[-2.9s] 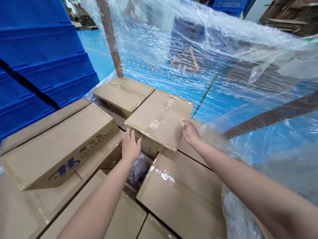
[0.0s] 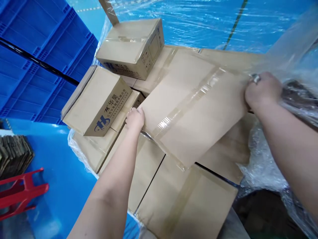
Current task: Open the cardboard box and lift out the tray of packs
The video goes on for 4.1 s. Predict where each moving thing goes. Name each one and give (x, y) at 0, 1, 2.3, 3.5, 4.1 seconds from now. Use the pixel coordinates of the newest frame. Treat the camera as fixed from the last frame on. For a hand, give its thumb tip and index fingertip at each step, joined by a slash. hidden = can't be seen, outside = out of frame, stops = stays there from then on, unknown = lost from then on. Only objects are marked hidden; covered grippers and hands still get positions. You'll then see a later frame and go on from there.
taped cardboard box: (194, 106) (171, 203) (163, 199) (169, 193) (161, 200)
small metal cutter: (256, 79) (234, 177) (186, 143) (258, 170) (189, 198)
left hand: (140, 108)/(137, 112) (119, 181)/(124, 184) (131, 163)/(135, 167) (132, 163)/(136, 166) (133, 165)/(139, 167)
right hand: (253, 80)/(252, 81) (225, 174)/(227, 176) (184, 142)/(188, 149) (254, 169)/(253, 172) (187, 191)/(190, 194)

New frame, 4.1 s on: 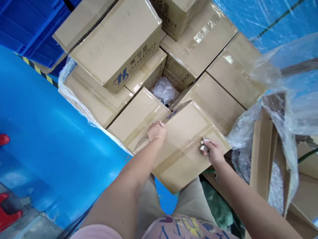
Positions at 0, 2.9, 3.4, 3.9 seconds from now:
small metal cutter: (203, 145) (169, 197) (163, 177) (163, 170)
right hand: (204, 141)/(203, 143) (174, 196)/(171, 196) (162, 177)/(159, 178) (162, 173)/(160, 173)

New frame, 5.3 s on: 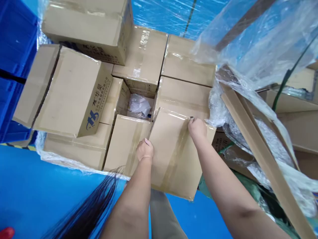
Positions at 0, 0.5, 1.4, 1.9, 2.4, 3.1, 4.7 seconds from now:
small metal cutter: (192, 119) (188, 122) (178, 155) (173, 173) (168, 192) (197, 176) (198, 167)
left hand: (146, 140)/(147, 142) (145, 140)/(146, 143) (146, 140)/(148, 142) (147, 139)/(148, 141) (148, 138)/(149, 140) (167, 196)/(172, 191) (155, 187)/(164, 192)
right hand: (192, 120)/(192, 122) (189, 123)/(189, 125) (179, 158)/(179, 159) (172, 177)/(173, 177) (167, 200)/(165, 200) (192, 174)/(194, 172) (198, 167)/(196, 165)

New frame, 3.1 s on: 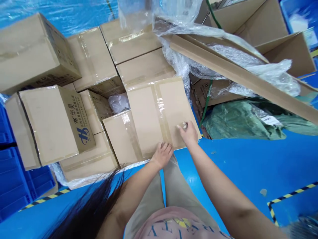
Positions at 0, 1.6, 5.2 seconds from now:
taped cardboard box: (161, 116) (161, 116) (171, 121)
small metal cutter: (185, 125) (182, 118) (160, 77)
left hand: (170, 154)/(174, 148) (159, 154)/(169, 154) (177, 154)/(184, 150)
right hand: (179, 126)/(182, 124) (182, 119)/(181, 118) (157, 77)/(157, 75)

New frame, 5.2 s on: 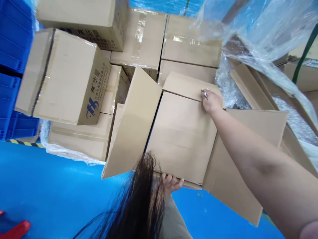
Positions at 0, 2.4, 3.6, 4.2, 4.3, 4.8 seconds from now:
taped cardboard box: (183, 141) (188, 150) stops
small metal cutter: (204, 94) (199, 167) (175, 180) (109, 177) (108, 167) (111, 160)
right hand: (202, 93)/(202, 90) (198, 168)/(193, 164) (187, 194)/(174, 186) (207, 163)/(203, 157) (208, 160)/(205, 154) (194, 114)/(194, 109)

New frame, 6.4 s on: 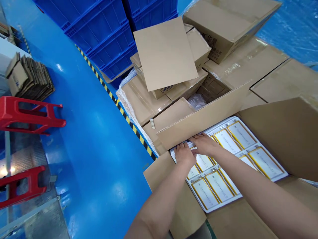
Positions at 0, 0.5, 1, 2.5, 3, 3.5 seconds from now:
white tray stack of yellow-edged packs: (227, 163) (223, 163) (223, 164) hidden (231, 176) (189, 179)
left hand: (194, 154)/(187, 144) (200, 159)/(189, 144) (187, 179)/(182, 157) unknown
right hand: (192, 151)/(187, 141) (195, 156)/(193, 145) (199, 165)/(201, 149) unknown

